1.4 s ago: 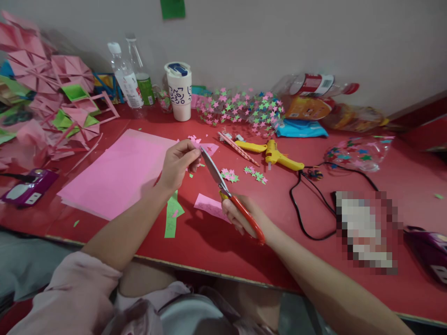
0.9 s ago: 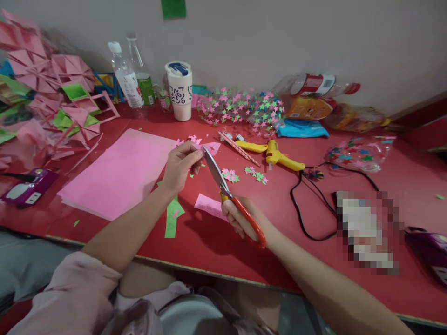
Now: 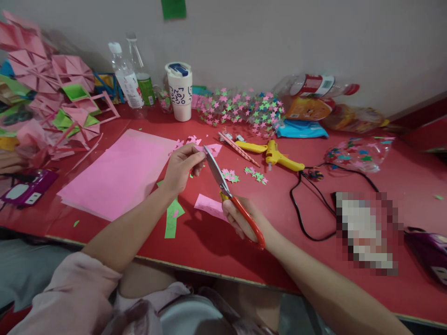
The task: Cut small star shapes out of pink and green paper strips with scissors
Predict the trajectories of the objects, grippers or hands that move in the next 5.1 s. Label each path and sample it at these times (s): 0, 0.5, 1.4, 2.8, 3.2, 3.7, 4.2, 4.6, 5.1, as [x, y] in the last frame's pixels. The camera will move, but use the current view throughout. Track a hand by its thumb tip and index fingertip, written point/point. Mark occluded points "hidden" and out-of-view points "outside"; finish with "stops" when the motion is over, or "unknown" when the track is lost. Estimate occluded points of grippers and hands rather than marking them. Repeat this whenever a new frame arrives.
small pink paper star piece: [207, 151] [205, 150] [201, 144] [205, 147] [205, 146] [205, 146] [204, 147] stops
left hand: [204, 153]/[200, 160] [199, 151]/[195, 158] [197, 144]/[195, 151] [200, 149]/[199, 155] [200, 149]/[199, 155] [199, 148]/[198, 155] stops

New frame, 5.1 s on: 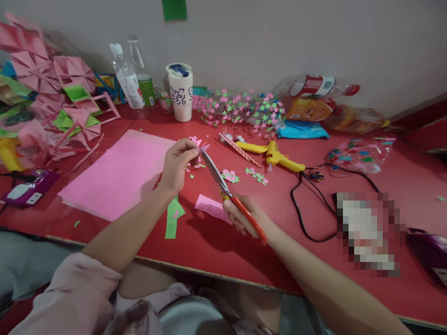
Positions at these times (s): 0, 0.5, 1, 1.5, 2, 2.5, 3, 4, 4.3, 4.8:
red-handled scissors: [228, 194] [230, 194] [231, 193] [230, 195] [229, 194] [246, 181] [254, 174] [251, 176] stops
small pink paper star piece: [201, 147] [203, 147] [204, 148] [205, 150] [205, 151] [213, 158] [218, 165] hidden hidden hidden
pink paper strip with drawn stars: [214, 208] [214, 208] [214, 208] [214, 208] [214, 208] [214, 208] [214, 208] [218, 212] [216, 210] [219, 194]
left hand: [198, 150]/[196, 155] [200, 153]/[198, 156] [201, 155]/[195, 160] [200, 155]/[196, 163] [201, 154]/[197, 160] [212, 163]/[210, 167] [214, 172]/[219, 172] [214, 212]/[214, 204] [214, 211]/[217, 204] [226, 195]/[224, 188]
right hand: [217, 200]/[234, 212] [218, 200]/[233, 213] [219, 200]/[235, 213] [217, 201]/[234, 214] [217, 201]/[233, 215] [230, 187]/[241, 199] [237, 177]/[245, 191] [234, 179]/[243, 193] [234, 177]/[244, 193] [236, 189]/[242, 193]

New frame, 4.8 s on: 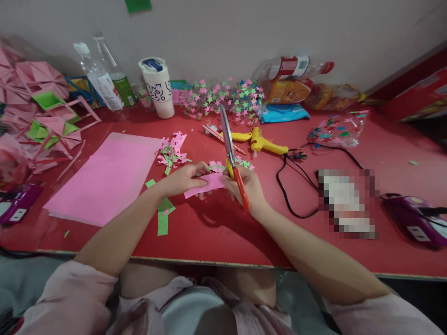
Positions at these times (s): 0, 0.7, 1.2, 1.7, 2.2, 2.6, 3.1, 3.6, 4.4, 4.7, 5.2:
red-handled scissors: [233, 163] [249, 157] [219, 177] [217, 180] [216, 180] [216, 181] [216, 181] stops
pink paper strip with drawn stars: [205, 184] [206, 172] [161, 144] [166, 146] [165, 145] [165, 145] [164, 143] [164, 143] [165, 144] [163, 144] [172, 157]
left hand: [212, 185]/[210, 178] [219, 177]/[216, 191] [175, 141]/[183, 151] [179, 144]/[184, 155] [183, 144]/[186, 158] [182, 146]/[183, 158] [182, 146]/[182, 158] [182, 145]/[182, 157] [181, 146]/[182, 158] [176, 143]/[179, 155] [185, 149]/[194, 169]
right hand: [221, 177]/[227, 180] [226, 168]/[235, 181] [207, 186]/[220, 193] [204, 190]/[222, 197] [206, 187]/[219, 198] [205, 188]/[220, 198] [207, 192]/[217, 201] [206, 188]/[220, 200] [206, 187]/[220, 200] [205, 189]/[220, 198] [205, 187]/[213, 201]

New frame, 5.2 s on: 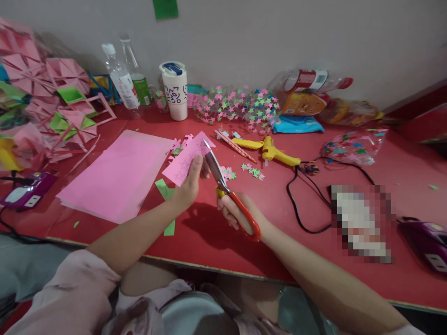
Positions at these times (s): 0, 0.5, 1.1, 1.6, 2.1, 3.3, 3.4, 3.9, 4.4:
pink paper strip with drawn stars: [186, 159] [187, 161] [188, 162] [188, 161] [186, 157] [177, 129] [177, 128] [180, 126] [182, 126]
left hand: [201, 153]/[207, 173] [197, 156]/[205, 173] [198, 156]/[205, 174] [199, 155]/[206, 174] [197, 151]/[206, 171] [196, 140]/[191, 145] [196, 141]/[191, 146] [194, 142]/[191, 149] [194, 144]/[193, 147]
right hand: [217, 192]/[222, 208] [215, 197]/[223, 210] [215, 196]/[220, 211] [214, 196]/[224, 211] [215, 195]/[227, 209] [214, 191]/[229, 203] stops

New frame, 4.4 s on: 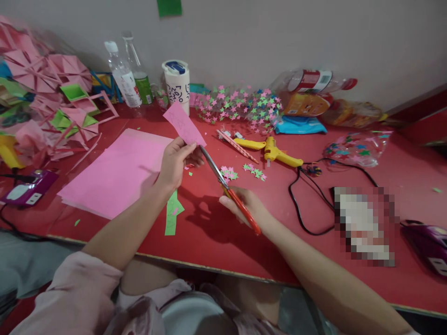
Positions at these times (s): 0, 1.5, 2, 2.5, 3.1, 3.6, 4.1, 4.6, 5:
pink paper strip with drawn stars: [184, 126] [189, 123] [193, 123] [194, 124] [194, 125] [193, 125] [192, 124] [187, 129] [190, 143]
left hand: [196, 143]/[195, 146] [199, 144]/[195, 150] [196, 142]/[194, 150] [199, 144]/[194, 152] [198, 144]/[194, 152] [198, 144]/[195, 151] [197, 145]/[195, 151] [200, 146]/[198, 153] [206, 150]/[205, 160]

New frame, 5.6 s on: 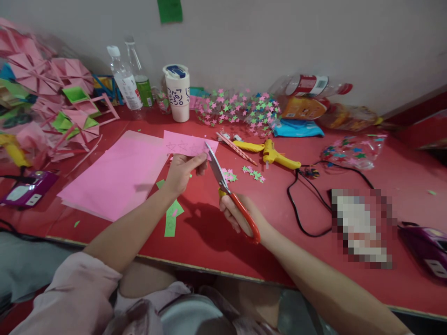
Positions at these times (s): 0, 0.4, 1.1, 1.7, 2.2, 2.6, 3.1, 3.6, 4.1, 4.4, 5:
pink paper strip with drawn stars: [191, 145] [191, 146] [202, 124] [214, 129] [218, 134] [217, 134] [222, 137] [221, 136] [220, 136] [219, 136] [209, 126]
left hand: [207, 153]/[205, 165] [207, 154]/[205, 166] [194, 142]/[192, 151] [195, 143]/[195, 150] [196, 145]/[195, 153] [196, 144]/[195, 153] [199, 147]/[198, 155] [198, 147]/[197, 155] [197, 148]/[196, 155] [195, 147]/[194, 157] [201, 152]/[202, 164]

